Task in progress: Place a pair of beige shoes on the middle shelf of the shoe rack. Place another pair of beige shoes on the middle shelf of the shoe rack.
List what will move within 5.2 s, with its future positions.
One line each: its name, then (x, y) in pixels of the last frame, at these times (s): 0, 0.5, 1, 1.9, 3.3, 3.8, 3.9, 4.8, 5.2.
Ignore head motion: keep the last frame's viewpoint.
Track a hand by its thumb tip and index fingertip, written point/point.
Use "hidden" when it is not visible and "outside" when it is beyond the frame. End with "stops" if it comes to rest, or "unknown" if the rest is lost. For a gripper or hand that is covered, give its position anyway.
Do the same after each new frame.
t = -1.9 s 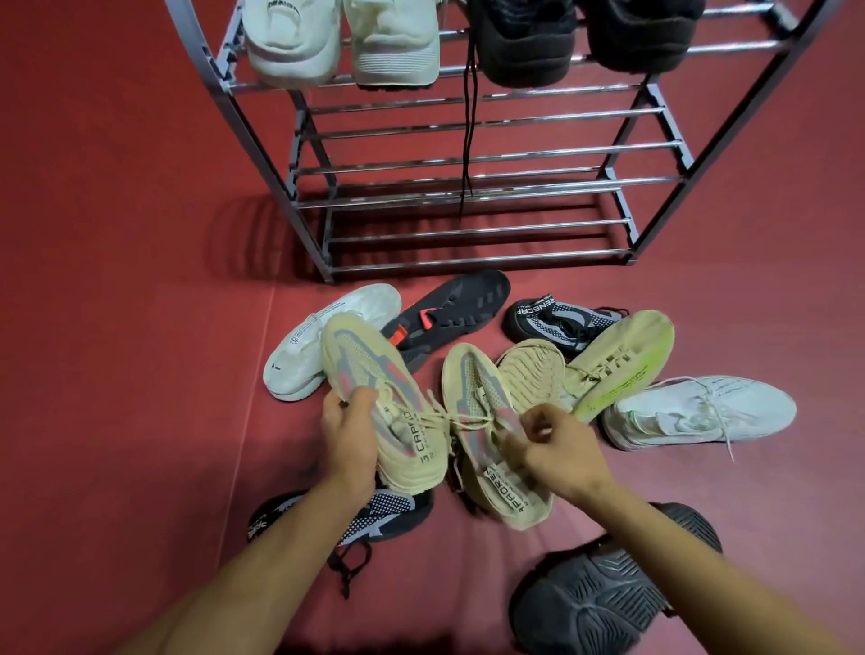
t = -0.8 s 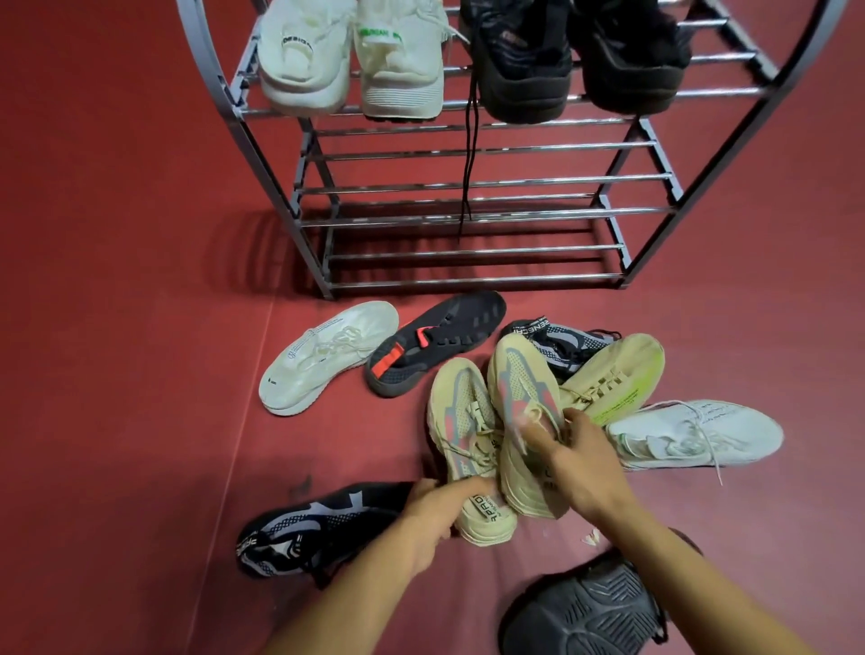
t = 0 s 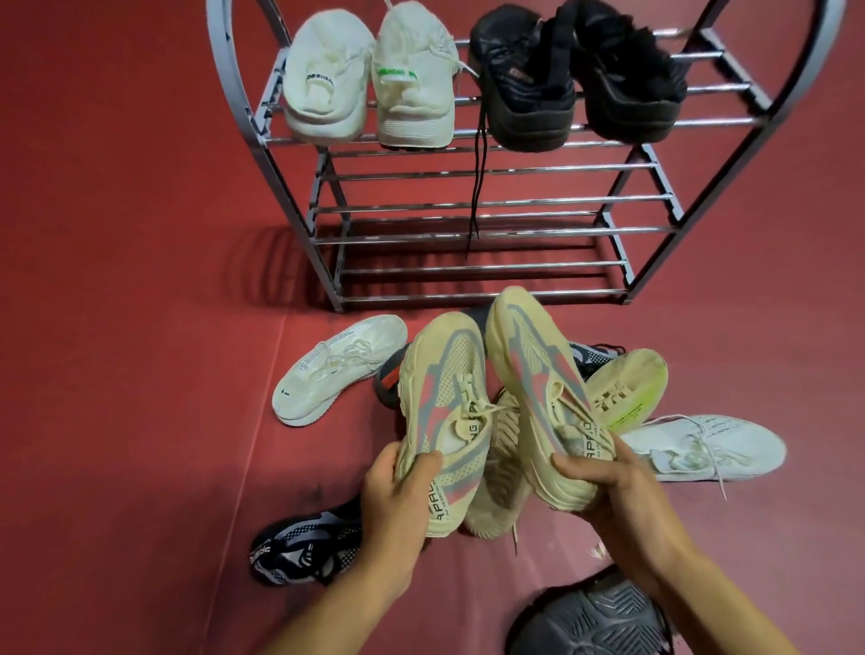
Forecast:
beige sneaker with grey and pink pattern: (546, 397) (550, 308) (619, 368) (486, 246) (425, 207) stops
beige sneaker with grey and pink pattern: (443, 416) (433, 327) (359, 323) (367, 231) (363, 203) stops
beige sneaker with lime stripe: (500, 473) (500, 473) (500, 473) (500, 473) (500, 473) (500, 473) (507, 456) (488, 437) (470, 440)
beige sneaker with lime stripe: (623, 392) (623, 392) (623, 392) (623, 392) (623, 392) (623, 392) (623, 392) (588, 423) (534, 466)
left hand: (439, 460)/(438, 459) (428, 363)/(427, 350) (363, 346)/(365, 348) (346, 231)/(364, 256) (358, 264)/(338, 247) (435, 485)/(426, 457) (478, 520)/(459, 478) (477, 499)/(460, 458) (478, 490)/(449, 481)
right hand: (552, 468)/(545, 419) (567, 385)/(551, 345) (678, 405)/(675, 370) (475, 273)/(496, 268) (419, 270)/(457, 220) (597, 490)/(604, 477) (587, 515)/(603, 504) (567, 461)/(566, 461) (540, 510)/(536, 501)

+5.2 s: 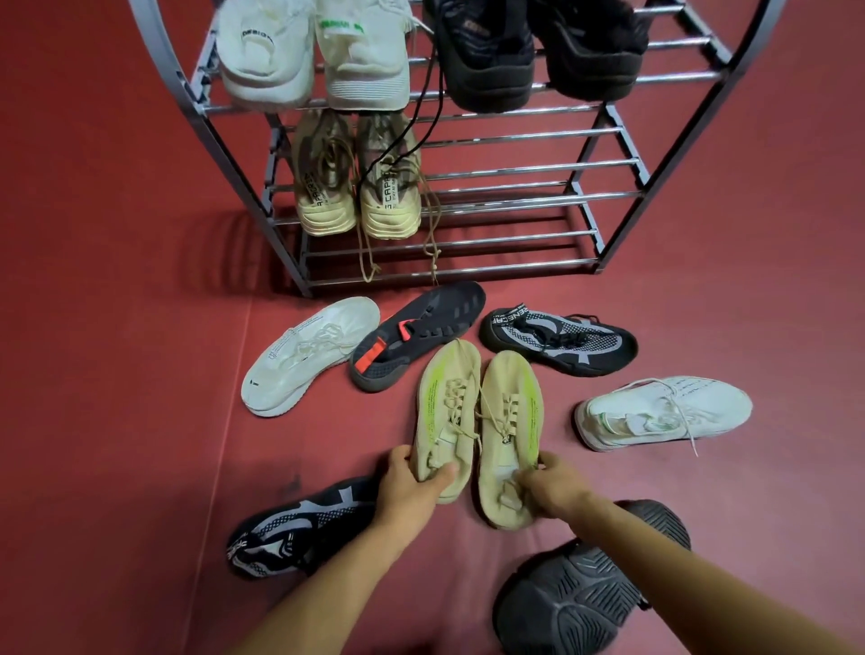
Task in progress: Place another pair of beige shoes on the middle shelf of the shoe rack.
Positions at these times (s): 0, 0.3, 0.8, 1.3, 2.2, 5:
beige sneaker with lime stripe: (447, 416) (451, 429) (452, 451) (452, 453) (449, 454) hidden
left hand: (458, 465)/(429, 460) (462, 477)/(430, 475) (453, 513)/(429, 494) (455, 511)/(423, 487) (446, 499)/(432, 512) unknown
right hand: (521, 480)/(517, 471) (526, 491)/(522, 489) (534, 470)/(541, 462) (508, 488)/(542, 482) (501, 499)/(525, 511) unknown

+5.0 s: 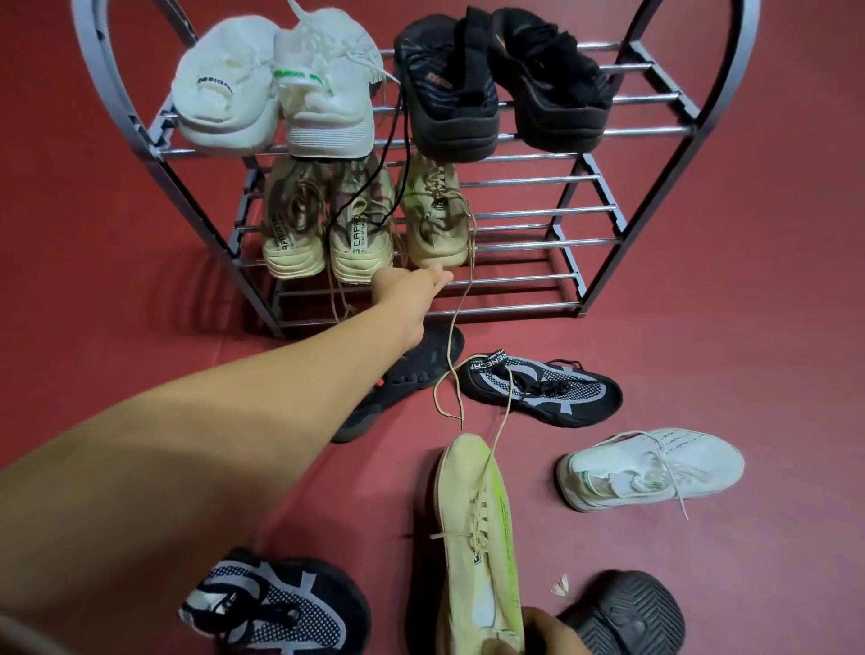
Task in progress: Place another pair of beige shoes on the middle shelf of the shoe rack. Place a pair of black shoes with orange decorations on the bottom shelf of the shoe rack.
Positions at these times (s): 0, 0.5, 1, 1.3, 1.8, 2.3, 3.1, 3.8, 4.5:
beige sneaker with lime stripe: hidden (521, 435) (524, 246) (498, 207) stops
black sneaker with orange tabs: (622, 619) (622, 619) (622, 619) (622, 619) (622, 619) (622, 619) (536, 596) (487, 470) (484, 507)
black sneaker with white pattern: (277, 608) (277, 608) (277, 608) (277, 608) (277, 608) (274, 608) (265, 603) (262, 605) (334, 564)

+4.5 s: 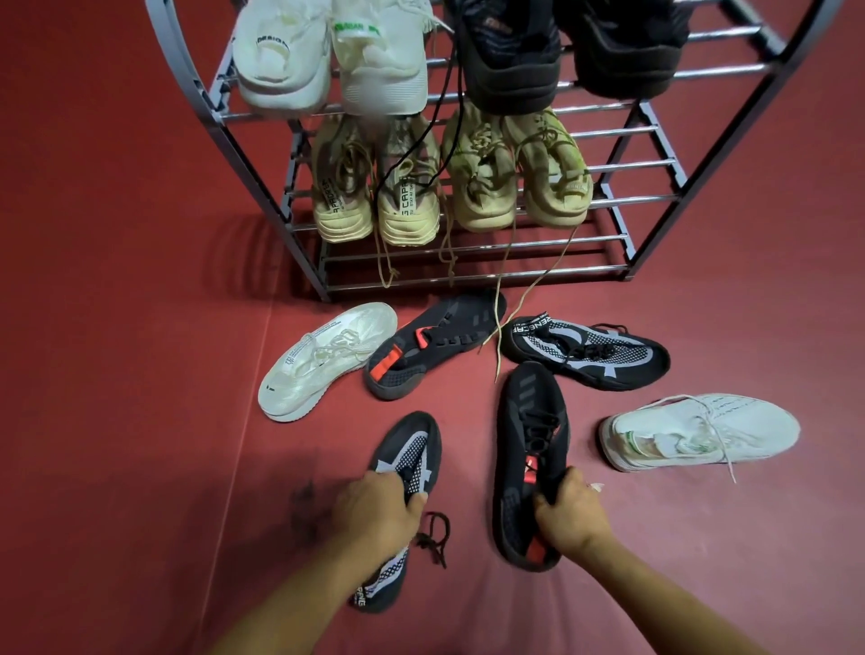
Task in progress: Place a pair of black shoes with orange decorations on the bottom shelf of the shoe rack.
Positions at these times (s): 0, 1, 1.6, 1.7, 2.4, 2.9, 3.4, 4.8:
black sneaker with orange tabs: (434, 343) (430, 337) (482, 456) (485, 458) (484, 479) (474, 458) (479, 484) hidden
black sneaker with orange tabs: (530, 465) (544, 469) (572, 485) (572, 485) (564, 487) (563, 472) (565, 494) hidden
left hand: (421, 485)/(392, 505) (433, 377)/(418, 367) (523, 543)/(512, 521) (518, 548)/(503, 518) (491, 547)/(483, 542) (466, 521)/(472, 516) (475, 548)/(475, 535) unknown
right hand: (538, 495)/(557, 489) (567, 501)/(566, 487) (587, 529)/(595, 509) (574, 527)/(591, 506) (563, 569)/(587, 485) (560, 561)/(577, 489) (563, 593)/(583, 546) unknown

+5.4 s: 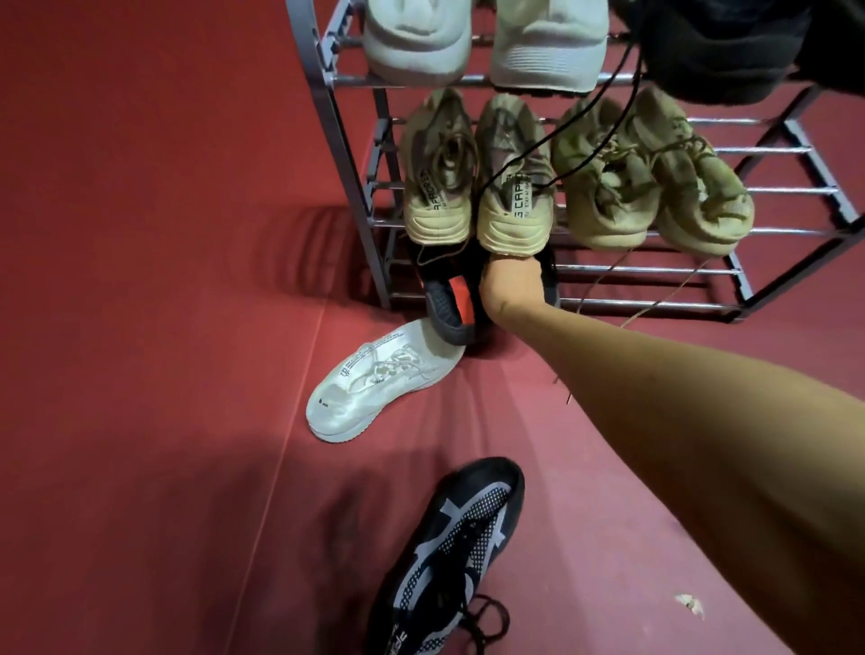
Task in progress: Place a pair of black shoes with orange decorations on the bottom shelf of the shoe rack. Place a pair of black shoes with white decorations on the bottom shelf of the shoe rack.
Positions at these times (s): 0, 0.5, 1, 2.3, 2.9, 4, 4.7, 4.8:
black sneaker with orange tabs: hidden hidden (446, 293) (444, 290) (439, 285) (425, 276) stops
black sneaker with orange tabs: hidden hidden (506, 307) (518, 283) (519, 276) stops
black sneaker with white pattern: (706, 402) (706, 402) (706, 402) (706, 402) (706, 402) (691, 402) (646, 461) (641, 460)

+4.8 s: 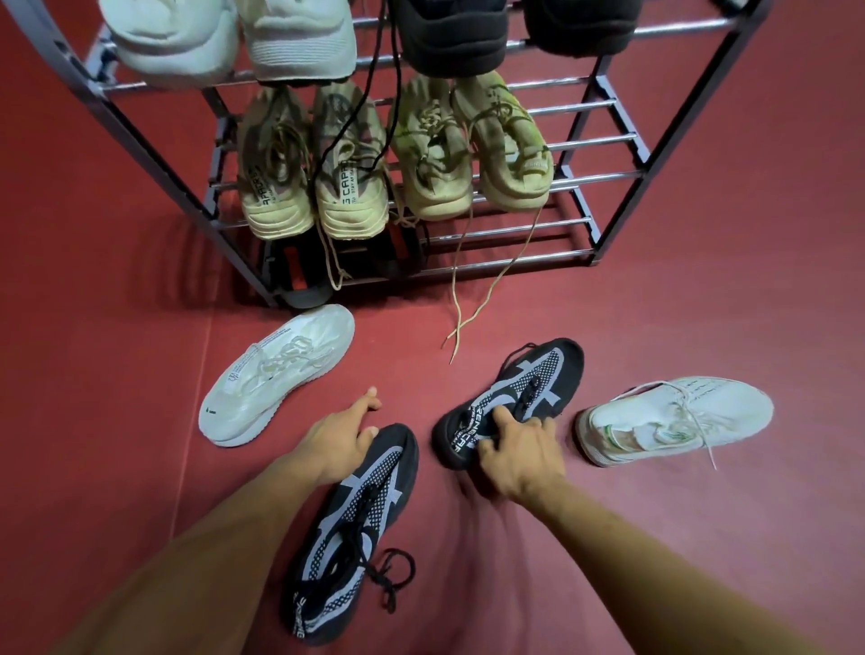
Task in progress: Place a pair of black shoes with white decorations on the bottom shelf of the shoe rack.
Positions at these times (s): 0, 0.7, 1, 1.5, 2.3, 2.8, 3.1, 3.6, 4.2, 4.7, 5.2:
black sneaker with white pattern: (351, 533) (351, 533) (351, 533) (353, 534) (391, 464) (392, 463) (399, 462) (412, 459) (471, 353) (485, 318) (468, 271)
black sneaker with white pattern: (510, 401) (455, 426) (445, 462) (446, 464) (436, 444) (438, 439) (449, 436) (469, 446) (525, 367) (542, 339) (545, 347)
left hand: (373, 428)/(380, 404) (371, 426)/(381, 396) (372, 427)/(383, 398) (366, 449)/(359, 443) (358, 403)/(353, 398) (404, 493)/(372, 513) (410, 502)/(383, 514) (405, 498)/(406, 493) (447, 387)/(445, 401) (470, 343)/(470, 359) (448, 283)/(444, 284)
right hand: (488, 439)/(499, 437) (487, 466)/(482, 440) (483, 501)/(478, 475) (490, 506)/(492, 488) (467, 481)/(467, 472) (411, 489)/(460, 494) (422, 485)/(451, 494) (473, 499)/(509, 498) (539, 410)/(556, 418) (556, 377)/(570, 383) (568, 388)/(580, 393)

